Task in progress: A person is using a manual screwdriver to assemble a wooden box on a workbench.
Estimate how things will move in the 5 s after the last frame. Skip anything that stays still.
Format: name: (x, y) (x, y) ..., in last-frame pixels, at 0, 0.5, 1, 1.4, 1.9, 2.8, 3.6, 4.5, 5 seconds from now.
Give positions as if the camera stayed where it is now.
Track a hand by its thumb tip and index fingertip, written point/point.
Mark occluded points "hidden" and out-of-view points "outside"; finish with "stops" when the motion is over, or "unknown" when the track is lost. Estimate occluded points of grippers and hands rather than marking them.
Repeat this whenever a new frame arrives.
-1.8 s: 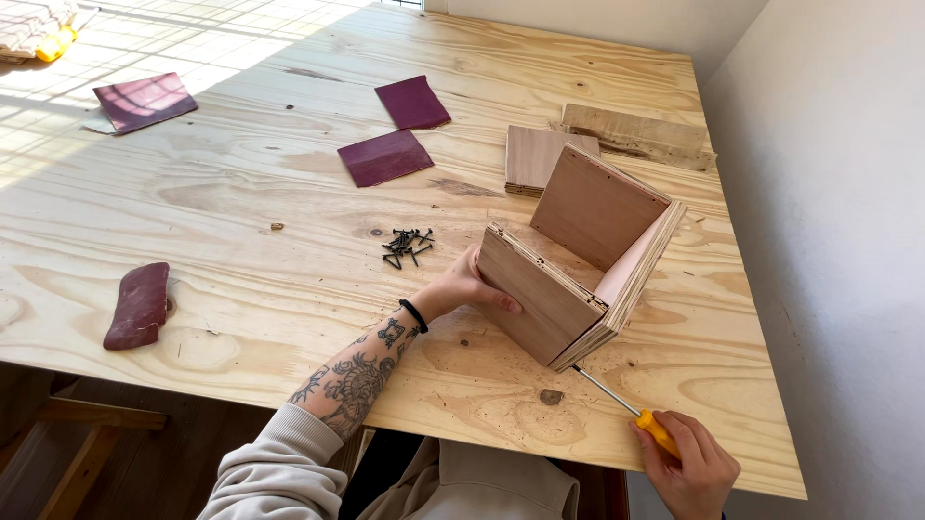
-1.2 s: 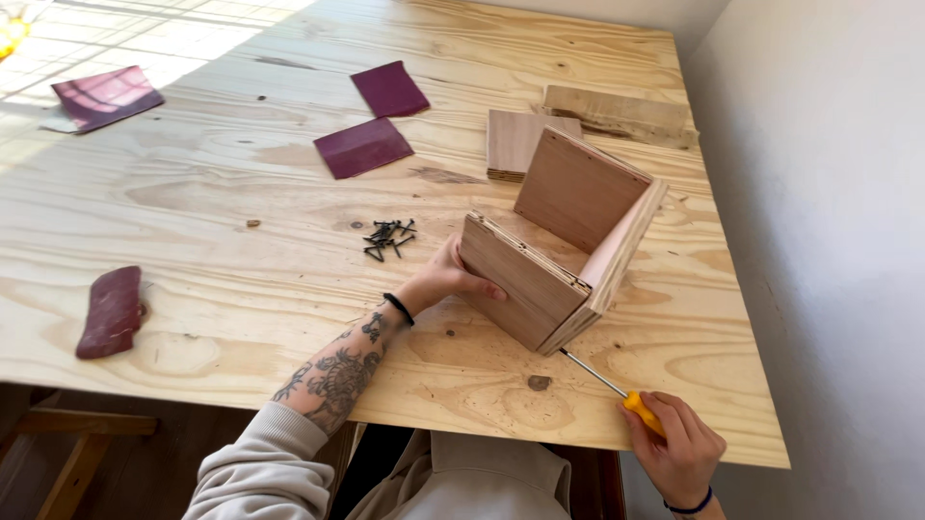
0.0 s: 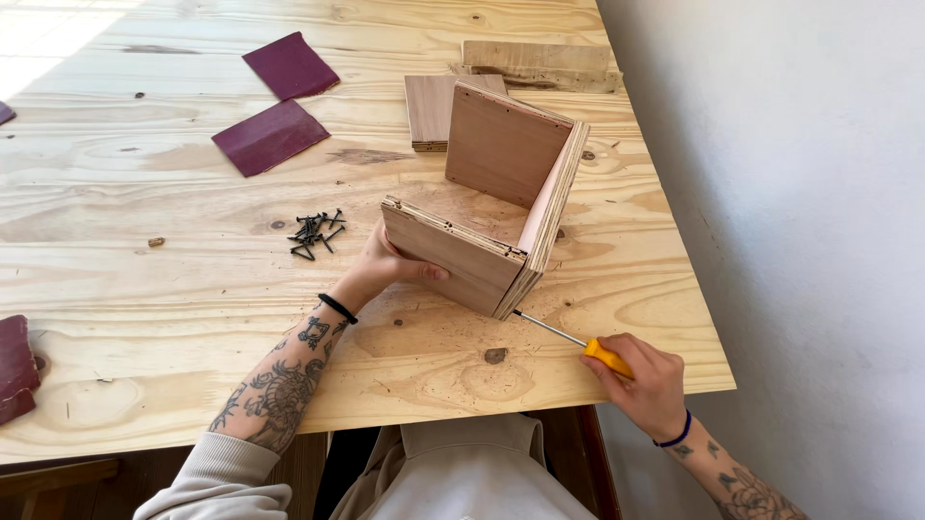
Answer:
three-sided plywood box: (491, 204) (491, 206) (491, 204) (493, 204) (494, 207) (494, 204) (480, 187) stops
yellow-handled screwdriver: (590, 347) (589, 346) (591, 345) (589, 346) (598, 339) (626, 185) (574, 215) (580, 157) (582, 173)
black screw: (516, 312) (516, 313) (517, 312) (517, 312) (519, 314) hidden hidden (528, 233) (530, 239)
left hand: (442, 278)/(425, 225) (448, 286)/(440, 233) (442, 279)/(429, 231) (443, 280)/(429, 230) (446, 286)/(436, 239) (444, 265)/(426, 158) (489, 265)/(465, 236) (440, 243)/(429, 230) (435, 252)/(432, 252)
right hand: (582, 360)/(600, 347) (592, 348)/(599, 358) (584, 356)/(602, 346) (591, 350)/(599, 358) (602, 331)/(603, 343) (596, 185)/(595, 194) (551, 222)/(546, 233) (545, 180)/(564, 185) (551, 191)/(562, 192)

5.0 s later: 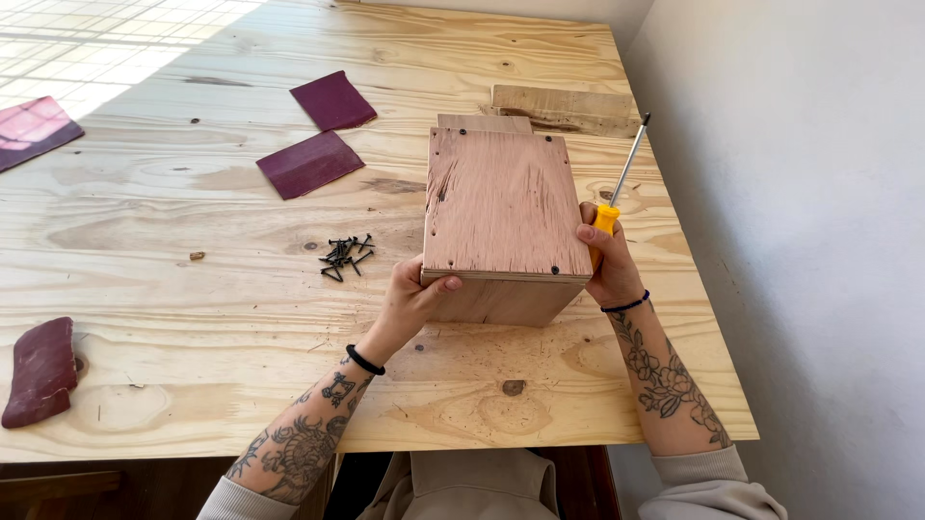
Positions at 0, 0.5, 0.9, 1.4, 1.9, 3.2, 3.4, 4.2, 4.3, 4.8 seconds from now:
black screw: hidden hidden hidden hidden (343, 239) (473, 268) (471, 271) (458, 264) stops
left hand: (462, 278)/(458, 278) (469, 292)/(467, 297) (379, 203)/(400, 223) (332, 248)/(333, 237) (338, 247)/(336, 244) (477, 267)/(482, 261) (472, 272)/(479, 268) (450, 291)/(436, 245) (450, 291)/(436, 244) (443, 286)/(429, 241)
right hand: (578, 225)/(588, 227) (585, 224)/(591, 229) (611, 210)/(594, 236) (617, 203)/(603, 226) (611, 203)/(601, 224) (590, 214)/(585, 216) (590, 213)/(585, 216) (586, 218)/(589, 192) (583, 222)/(578, 192) (583, 229)/(580, 214)

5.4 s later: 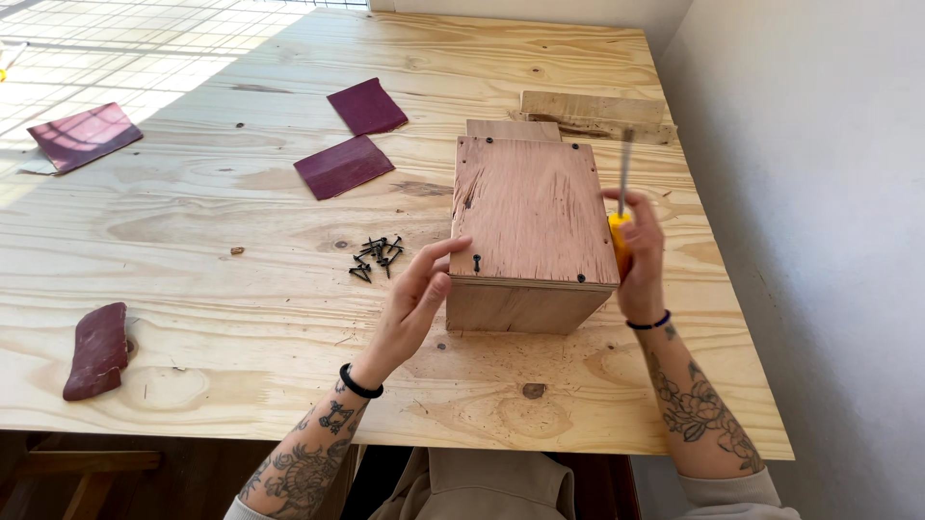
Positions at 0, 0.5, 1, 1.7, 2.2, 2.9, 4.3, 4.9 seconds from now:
three-sided plywood box: (530, 230) (525, 237) (525, 237) (525, 237) (525, 237) (525, 237) (519, 241) (517, 245)
yellow-handled screwdriver: (620, 217) (619, 193) (549, 181) (516, 179) (501, 183) (480, 195) (477, 197) (472, 202)
black screw: (477, 263) (477, 263) (480, 263) (480, 265) (478, 265) (481, 265) (479, 269) (470, 281)
left hand: (447, 272)/(468, 240) (484, 271)/(480, 246) (486, 266)/(484, 259) (484, 268)/(482, 261) (485, 270)/(480, 260) (481, 266)/(485, 262) (477, 269)/(490, 261) (441, 277)/(488, 260)
right hand: (621, 231)/(605, 205) (667, 206)/(718, 151) (585, 138)/(605, 88) (518, 148)/(532, 90) (489, 156)/(507, 93) (485, 167)/(476, 112) (500, 137)/(479, 115) (481, 151)/(466, 124)

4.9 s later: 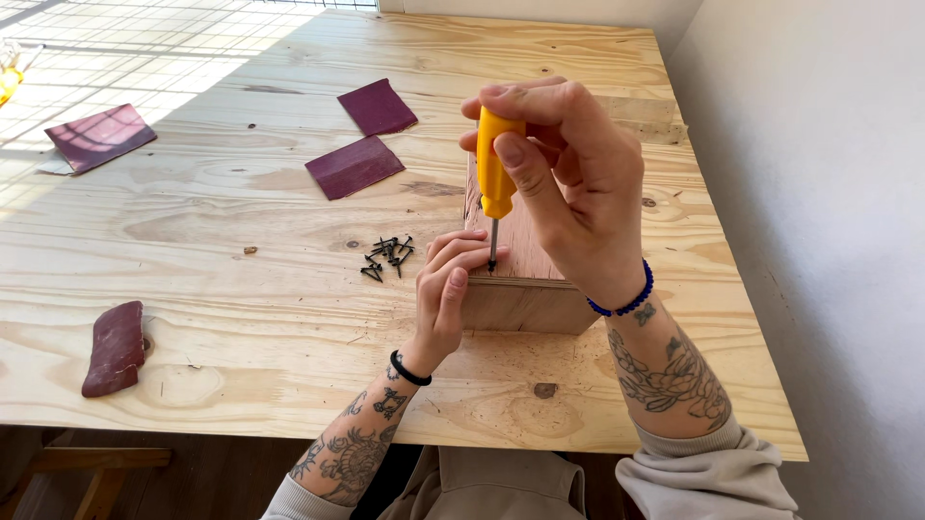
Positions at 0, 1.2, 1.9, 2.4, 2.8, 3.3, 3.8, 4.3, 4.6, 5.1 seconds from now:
yellow-handled screwdriver: (496, 188) (512, 175) (512, 188) (511, 198) (518, 195) (491, 204) (507, 189) stops
left hand: (457, 268)/(503, 252) (489, 284)/(491, 258) (476, 279)/(489, 264) stops
right hand: (506, 137)/(490, 109) (521, 133)/(510, 78) (528, 144)/(514, 95) (500, 165)/(512, 110) (531, 148)/(534, 115) (489, 170)/(479, 129) (511, 135)/(510, 103) (508, 141)/(514, 104) (548, 135)/(501, 101) (561, 129)/(510, 98)

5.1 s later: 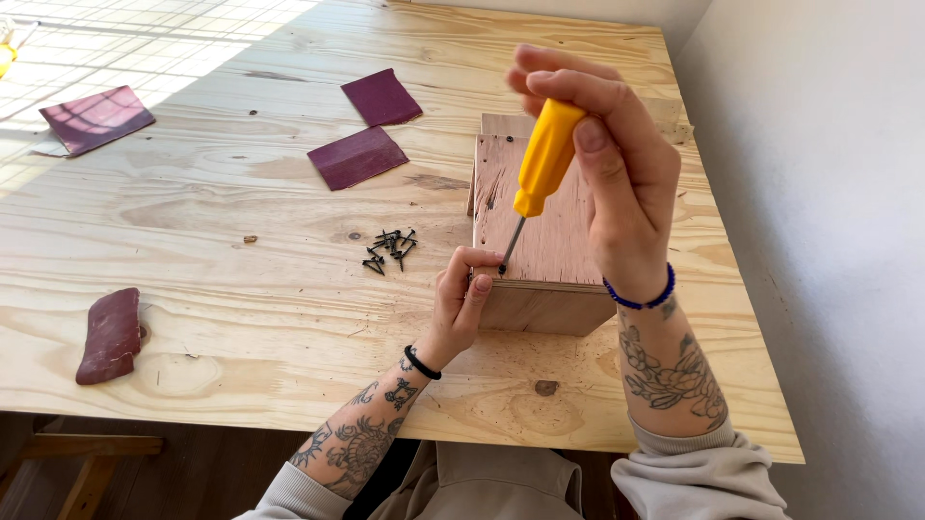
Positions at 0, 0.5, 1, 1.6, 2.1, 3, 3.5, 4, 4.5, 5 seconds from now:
yellow-handled screwdriver: (535, 182) (526, 189) (542, 199) (578, 209) (542, 176) (531, 219) (546, 182) (532, 185) (524, 167) (521, 183)
black screw: (502, 270) (503, 270) (502, 271) (509, 269) (510, 269) (508, 267) (519, 263) (508, 264) (510, 261) (496, 264)
right hand: (589, 121)/(536, 88) (573, 134)/(518, 101) (545, 145)/(563, 120) (597, 120)/(602, 160) (601, 80)/(543, 106) (565, 130)/(574, 170) (558, 103)/(555, 156) (527, 80)/(531, 115) (501, 92)/(500, 120) (531, 37)/(521, 110)

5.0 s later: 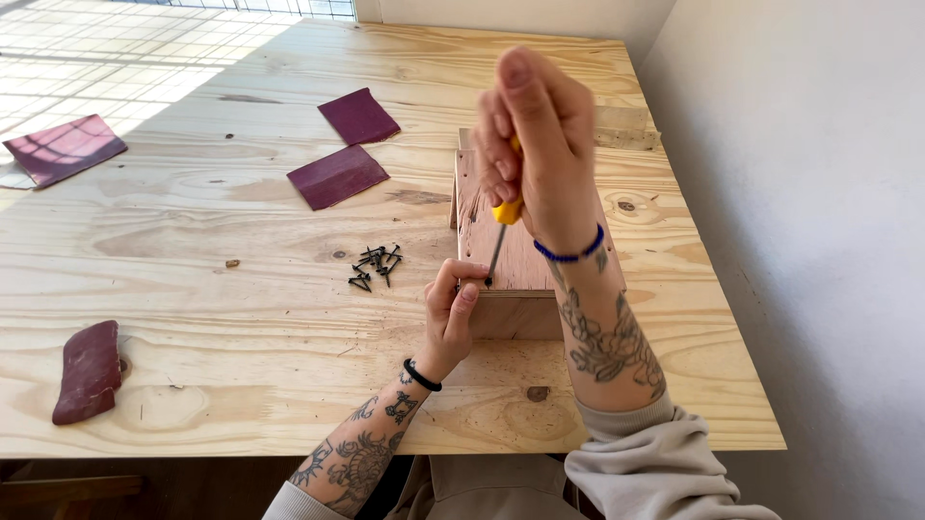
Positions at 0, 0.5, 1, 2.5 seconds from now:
yellow-handled screwdriver: (507, 204) (484, 207) (506, 209) (517, 204)
left hand: (470, 285)/(487, 275) (468, 294)/(483, 257) (528, 220)/(528, 198) (492, 493)/(518, 492)
right hand: (510, 70)/(504, 136) (473, 140)/(441, 158) (523, 164)/(459, 133) (497, 176)/(505, 121)

